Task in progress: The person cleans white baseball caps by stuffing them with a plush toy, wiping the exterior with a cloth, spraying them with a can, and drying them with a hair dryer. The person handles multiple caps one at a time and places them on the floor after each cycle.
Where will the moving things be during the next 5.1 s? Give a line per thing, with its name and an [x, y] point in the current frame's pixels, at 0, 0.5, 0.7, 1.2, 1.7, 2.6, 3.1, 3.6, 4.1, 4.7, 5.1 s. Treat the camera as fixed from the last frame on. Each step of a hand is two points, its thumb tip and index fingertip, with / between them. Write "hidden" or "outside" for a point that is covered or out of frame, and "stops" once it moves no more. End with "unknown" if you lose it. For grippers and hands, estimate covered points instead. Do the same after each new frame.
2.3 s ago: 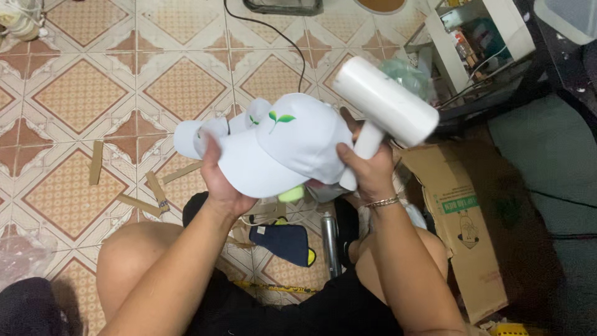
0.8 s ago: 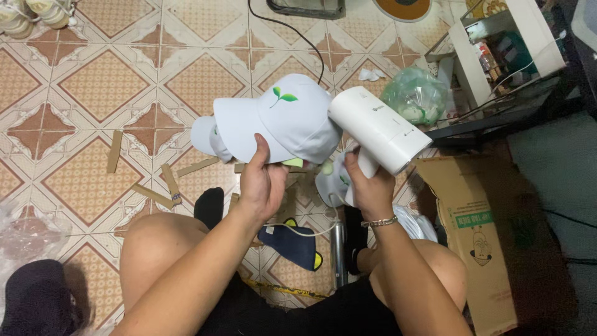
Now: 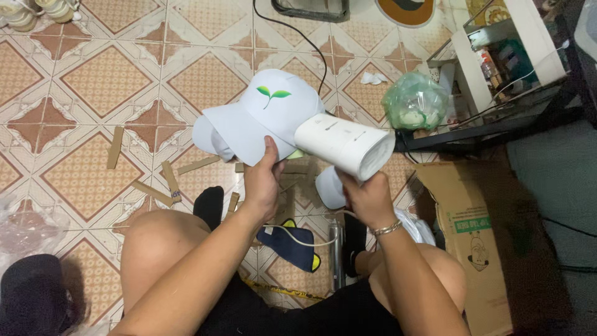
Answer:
white cap with green sprout logo: [266, 116] [261, 117] [258, 118] [258, 120] [258, 118] [267, 115] [270, 122] [272, 118] [269, 115] [267, 111] [280, 118]
white hair dryer: [345, 147] [331, 156] [335, 148] [336, 146] [329, 153] [355, 137] [346, 139] [361, 140] [354, 142] [344, 150] [429, 134]
green cloth: [295, 154] [292, 155] [292, 156] [291, 156] [293, 154] [296, 150] [297, 158] [295, 153] [292, 152] [285, 151] [308, 167]
left hand: [267, 141]/[274, 136] [262, 140]/[272, 135] [260, 143]/[269, 135] [257, 145]/[269, 139] [241, 142]/[264, 129] [232, 136]/[260, 121] [242, 136]/[271, 126] [232, 135]/[262, 120] [227, 133]/[260, 117] [224, 132]/[259, 115] [251, 162]/[271, 144]
right hand: [337, 175]/[338, 178] [330, 175]/[330, 177] [327, 173]/[328, 177] [326, 171]/[325, 176] [328, 171]/[327, 174] [342, 164]/[341, 171] [343, 161]/[344, 156] [352, 163]/[350, 168] [346, 166]/[346, 167] [345, 171]/[342, 171] [410, 152]/[387, 156]

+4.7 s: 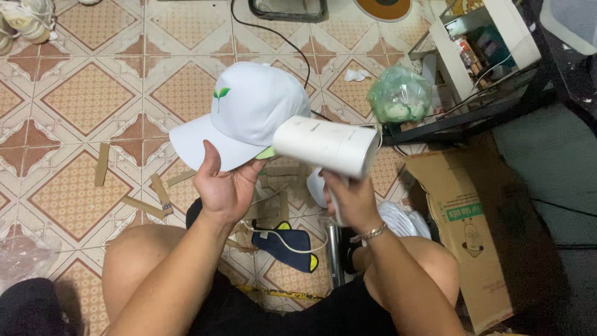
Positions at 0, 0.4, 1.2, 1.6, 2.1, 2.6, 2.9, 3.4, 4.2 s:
white cap with green sprout logo: [244, 114] [260, 121] [324, 165] [293, 136] [295, 136] [303, 143] [304, 146] [298, 166] [296, 158]
white hair dryer: [326, 147] [409, 124] [412, 125] [358, 139] [342, 150] [361, 130] [365, 127] [339, 144] [359, 128]
watermelon plush toy: hidden hidden hidden [265, 110] [270, 116] [275, 117] [276, 118] [274, 128] [271, 127]
green cloth: [267, 153] [293, 166] hidden hidden [253, 159] [257, 158] [257, 159] [255, 168] hidden
brown patterned cloth: hidden hidden [279, 141] [272, 136] [279, 149] [283, 150] [283, 150] [280, 158] [276, 152]
left hand: [202, 139]/[237, 119] [234, 166]/[254, 147] [280, 190]/[286, 154] [271, 170]/[272, 149] [273, 184]/[278, 157] [274, 186]/[281, 159] [273, 188]/[279, 161] [272, 191]/[278, 166] [266, 189]/[275, 167]
right hand: [329, 168]/[327, 168] [392, 143]/[371, 150] [389, 144]/[373, 138] [351, 165]/[352, 163] [345, 168]/[347, 163] [351, 162]/[352, 164] [354, 161]/[357, 163] [348, 165]/[349, 157] [358, 161]/[362, 159]

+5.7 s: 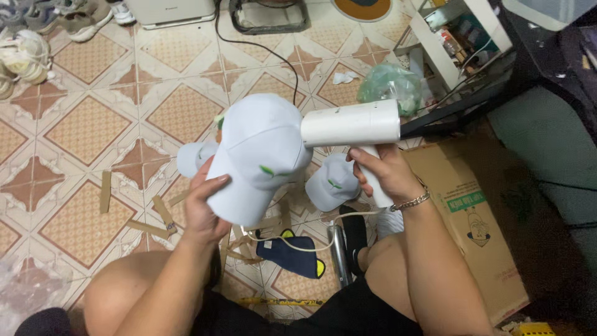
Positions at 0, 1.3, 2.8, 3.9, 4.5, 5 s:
white cap with green sprout logo: [258, 154] [252, 148] [240, 136] [259, 165] [328, 232] [305, 285]
white hair dryer: [353, 126] [320, 137] [317, 138] [291, 281] hidden hidden
watermelon plush toy: [219, 126] [213, 138] [200, 126] hidden [249, 251] [220, 290]
green cloth: hidden hidden hidden hidden [343, 294] [304, 308]
brown patterned cloth: hidden [234, 142] [219, 130] hidden [302, 223] [265, 256]
left hand: [225, 180]/[231, 149] [255, 178]/[245, 149] [241, 174]/[230, 140] [229, 177]/[232, 153] outside/[337, 328] [307, 316]/[287, 290]
right hand: [355, 152]/[354, 150] [305, 167]/[311, 171] [312, 167]/[318, 171] [285, 268]/[288, 260] [384, 298]/[389, 279] [332, 299]/[329, 293]

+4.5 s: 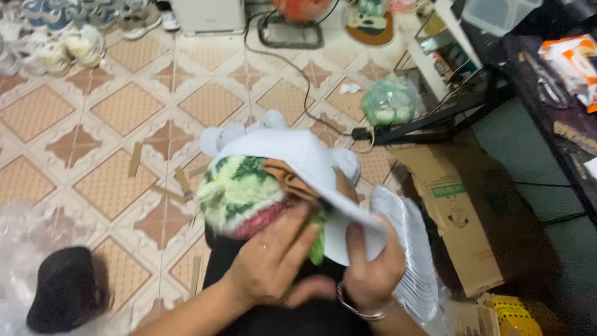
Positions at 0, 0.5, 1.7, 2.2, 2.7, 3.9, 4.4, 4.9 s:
white cap with green sprout logo: [308, 173] [286, 226] [214, 139] [196, 149] [232, 149] [326, 235] [328, 236] [226, 136]
watermelon plush toy: [243, 196] [213, 236] [197, 335] stops
green cloth: [317, 243] [284, 265] [284, 200] stops
brown patterned cloth: [289, 179] [256, 215] [249, 239] stops
short cardboard strip: hidden hidden hidden hidden [298, 156] [329, 250] [333, 245] [343, 155]
left hand: [327, 295]/[304, 221] [284, 254]/[270, 232] [211, 166]/[214, 166] [203, 173]/[207, 178] [229, 175]/[232, 176] [295, 251]/[299, 236] [291, 239]/[292, 229] [216, 160]/[201, 150]
right hand: [346, 226]/[352, 214] [307, 237]/[305, 235] [270, 218]/[266, 214] [267, 212]/[267, 210] [292, 166]/[294, 157] [321, 238]/[326, 229] [327, 235]/[330, 221] [344, 169]/[343, 166]

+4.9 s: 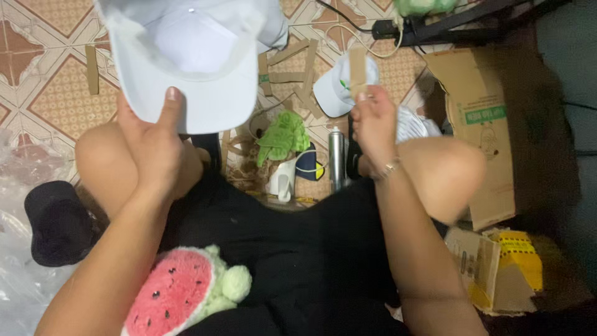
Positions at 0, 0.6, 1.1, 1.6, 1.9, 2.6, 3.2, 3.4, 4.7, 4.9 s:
white cap with green sprout logo: [185, 51] [192, 47] [202, 60] [230, 62] [306, 136] [324, 189] [328, 177] [329, 176] [335, 174] [339, 173]
long cardboard strip: [310, 103] [310, 103] [291, 88] [373, 78] [412, 226] [334, 182] [327, 191] stops
left hand: [177, 93]/[153, 76] [184, 86]/[166, 76] [190, 93]/[174, 86] [208, 102]/[199, 84] [262, 170]/[257, 140] [286, 211]/[290, 183] [287, 192]/[287, 179] [289, 190]/[289, 179] [294, 182]/[288, 176] [297, 186]/[289, 180]
right hand: [358, 93]/[356, 89] [302, 109]/[303, 105] [298, 86]/[302, 79] [361, 62]/[351, 65] [388, 184]/[384, 142] [323, 180]/[329, 160] [316, 188]/[315, 170] [318, 184]/[322, 166] [318, 200]/[329, 168] [316, 205]/[321, 177]

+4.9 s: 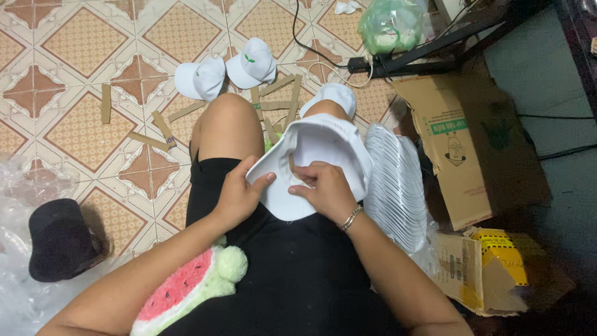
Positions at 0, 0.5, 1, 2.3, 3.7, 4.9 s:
white cap with green sprout logo: [308, 165] [297, 164] [283, 177] [277, 195] [236, 200] [288, 159]
long cardboard strip: [293, 166] [284, 177] [282, 193] hidden hidden hidden
left hand: [273, 176]/[267, 172] [268, 172]/[257, 149] [255, 172]/[242, 156] [285, 206]/[282, 182] [189, 165]/[230, 153] [245, 175]/[272, 154]
right hand: [289, 192]/[294, 170] [310, 184]/[325, 166] [311, 170]/[324, 151] [290, 220]/[293, 175] [318, 182]/[310, 154] [349, 147]/[317, 129]

